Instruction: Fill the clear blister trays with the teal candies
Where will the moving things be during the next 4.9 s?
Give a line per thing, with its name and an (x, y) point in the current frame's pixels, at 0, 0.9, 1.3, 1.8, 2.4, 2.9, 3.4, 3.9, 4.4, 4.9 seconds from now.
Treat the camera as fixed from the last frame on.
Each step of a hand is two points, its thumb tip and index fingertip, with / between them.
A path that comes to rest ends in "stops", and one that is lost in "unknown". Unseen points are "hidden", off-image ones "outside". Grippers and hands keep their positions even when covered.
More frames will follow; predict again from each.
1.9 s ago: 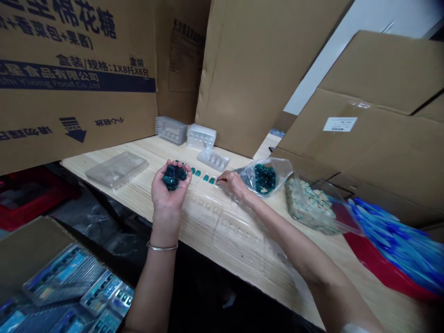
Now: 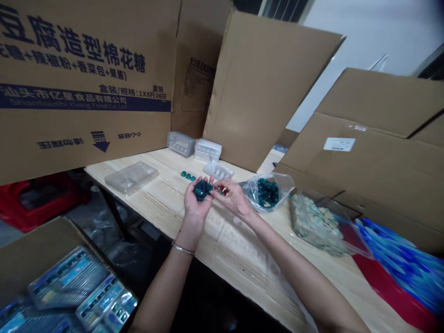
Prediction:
handful of teal candies: (202, 190) (220, 192) (221, 195) (223, 194) (202, 191) (203, 188) (208, 191) (220, 197) stops
teal candy: hidden (228, 182) (230, 187) (235, 188) (232, 197) (228, 198) hidden hidden hidden hidden
left hand: (200, 181)/(200, 179) (231, 186)/(226, 181) (229, 185)/(229, 186) (232, 193)/(233, 188) (214, 180)/(212, 177) (205, 178)/(206, 177) (205, 180)/(207, 180) (224, 186)/(223, 183) (221, 188)/(218, 187) (221, 187)/(221, 186)
right hand: (213, 191)/(213, 188) (231, 181)/(231, 186) (233, 189)/(232, 191) (238, 186)/(233, 186) (233, 194)/(231, 195) (230, 199)/(227, 202) (218, 196)/(214, 190) (230, 185)/(229, 183) (232, 191)/(232, 188) (230, 196)/(225, 193)

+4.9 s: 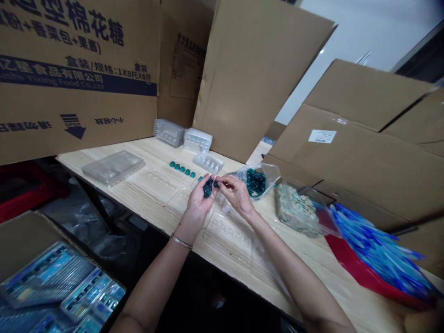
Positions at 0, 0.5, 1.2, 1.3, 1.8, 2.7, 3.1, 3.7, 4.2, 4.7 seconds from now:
handful of teal candies: (208, 188) (214, 191) (215, 194) (216, 194) (216, 193) (207, 186) stops
teal candy: (216, 183) (220, 180) (223, 178) (225, 177) (225, 181) (223, 190) stops
teal candy: hidden hidden hidden hidden (234, 223) (234, 223) (234, 223) (239, 219) (243, 216) (255, 210)
left hand: (210, 176)/(209, 175) (218, 178)/(216, 176) (221, 181)/(219, 178) (222, 180)/(220, 177) (223, 183)/(222, 180) (211, 177)/(210, 173) (211, 177)/(210, 173) (205, 175)/(206, 171) stops
right hand: (218, 184)/(214, 182) (222, 179)/(220, 178) (227, 180)/(224, 175) (228, 180)/(225, 176) (228, 180)/(224, 177) (228, 190)/(221, 190) (227, 193)/(223, 196) unknown

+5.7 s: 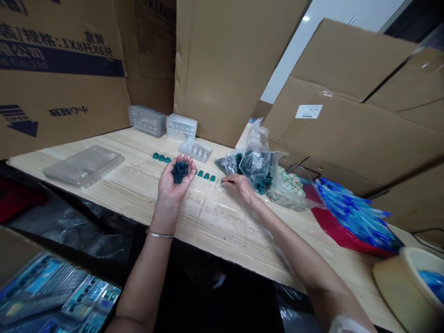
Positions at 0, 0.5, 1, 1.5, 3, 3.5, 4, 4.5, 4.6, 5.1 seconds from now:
handful of teal candies: (180, 171) (182, 172) (198, 175) (202, 178) (213, 181) (216, 184) (215, 190) (224, 194) (223, 194) (206, 182)
teal candy: hidden hidden hidden (211, 170) (220, 169) (231, 166) (227, 172) (234, 181) (236, 180) (228, 188)
left hand: (179, 160)/(179, 158) (182, 161)/(182, 159) (195, 165)/(199, 163) (202, 167)/(202, 166) (219, 169)/(218, 169) (223, 171)/(222, 174) (226, 177)/(226, 176) (235, 181)/(234, 184) (232, 180)/(231, 181) (212, 169)/(212, 167)
right hand: (222, 183)/(220, 182) (219, 187)/(218, 189) (213, 174)/(207, 171) (215, 168)/(213, 167) (224, 171)/(222, 171) (231, 168)/(232, 164) (232, 173)/(233, 168) (236, 181)/(232, 177) (239, 180)/(235, 177) (226, 188)/(223, 189)

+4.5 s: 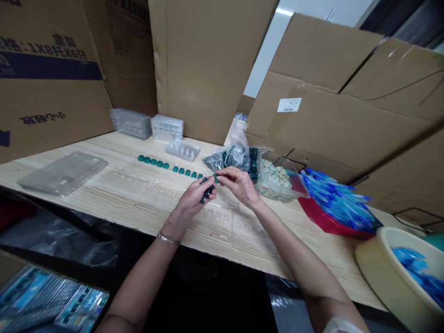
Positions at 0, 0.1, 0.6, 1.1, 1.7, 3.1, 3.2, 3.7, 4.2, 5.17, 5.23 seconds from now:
handful of teal candies: (207, 191) (206, 191) (188, 181) (192, 179) (210, 190) (202, 222) (205, 222) (196, 218) stops
teal candy: (216, 178) (219, 176) (215, 186) stops
teal candy: hidden hidden hidden hidden (218, 181) (209, 202) (212, 205) (212, 204) (220, 194) (221, 188) (221, 188)
left hand: (217, 178)/(216, 181) (214, 177)/(214, 178) (194, 168)/(194, 165) (187, 166)/(193, 165) (213, 174)/(215, 175) (211, 201)/(210, 204) (213, 203)/(212, 207) (204, 198)/(205, 199) (201, 202)/(201, 201) stops
right hand: (218, 177)/(215, 174) (221, 176)/(218, 174) (213, 186)/(211, 187) (215, 176)/(210, 173) (222, 179)/(217, 179) (208, 208)/(207, 201) (213, 210)/(211, 204) (220, 208)/(217, 201) (224, 195)/(221, 191) (223, 190)/(218, 189) (223, 190)/(218, 189)

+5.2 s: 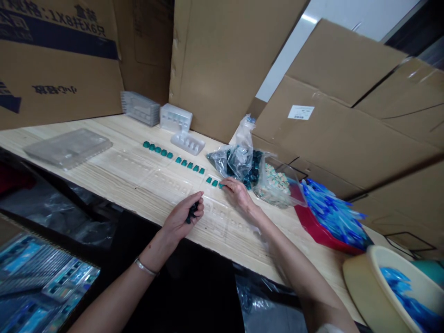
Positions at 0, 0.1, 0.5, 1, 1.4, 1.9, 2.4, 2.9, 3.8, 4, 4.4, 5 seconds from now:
handful of teal candies: (192, 212) (192, 212) (192, 211) (194, 207) (200, 202) (208, 213) (214, 203) (202, 216) (206, 207) (208, 210) (221, 224) (222, 226)
teal candy: hidden hidden hidden hidden hidden hidden hidden hidden hidden (224, 205) (235, 204) (237, 208)
left hand: (203, 196)/(203, 195) (203, 196)/(203, 195) (203, 195)/(203, 195) (200, 192)/(201, 191) (201, 186)/(205, 187) (217, 195)/(221, 194) (229, 198)/(227, 199) (215, 202)/(215, 199) (208, 192)/(215, 186) (213, 194)/(219, 191) (234, 206)/(236, 203) (234, 210)/(233, 209)
right hand: (223, 187)/(218, 185) (222, 187)/(218, 185) (224, 186)/(219, 186) (224, 187)/(218, 190) (213, 195)/(204, 192) (228, 194)/(226, 185) (232, 198)/(230, 192) (231, 186)/(229, 188) (216, 214)/(211, 206) (227, 210)/(224, 202) (236, 209)/(235, 200) (240, 211)/(237, 205)

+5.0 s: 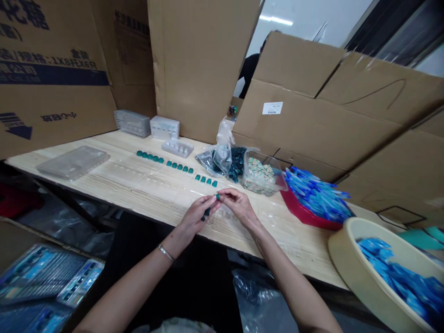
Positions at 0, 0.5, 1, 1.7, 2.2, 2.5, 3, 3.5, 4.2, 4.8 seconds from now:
handful of teal candies: (206, 213) (205, 211) (200, 206) (193, 204) (160, 197) (141, 198) (126, 187) hidden hidden (87, 188)
teal candy: (218, 196) (223, 184) (220, 185) hidden hidden hidden hidden hidden hidden hidden
teal candy: hidden hidden hidden hidden (162, 179) (144, 177) (133, 179) (116, 163) (116, 164) (102, 163)
left hand: (216, 198)/(215, 198) (214, 196)/(214, 195) (205, 192)/(209, 191) (193, 187)/(200, 189) (160, 177)/(165, 177) (143, 178)/(148, 178) (138, 179)/(139, 179) (110, 180)/(112, 178) (109, 181)/(114, 180) (83, 174)/(90, 170)
right hand: (219, 198)/(218, 193) (225, 184)/(222, 182) (220, 185)/(217, 187) (194, 201)/(190, 199) (165, 181)/(166, 176) (146, 177)/(147, 174) (132, 180)/(135, 177) (117, 160)/(114, 161) (116, 162)/(114, 164) (105, 167)/(104, 168)

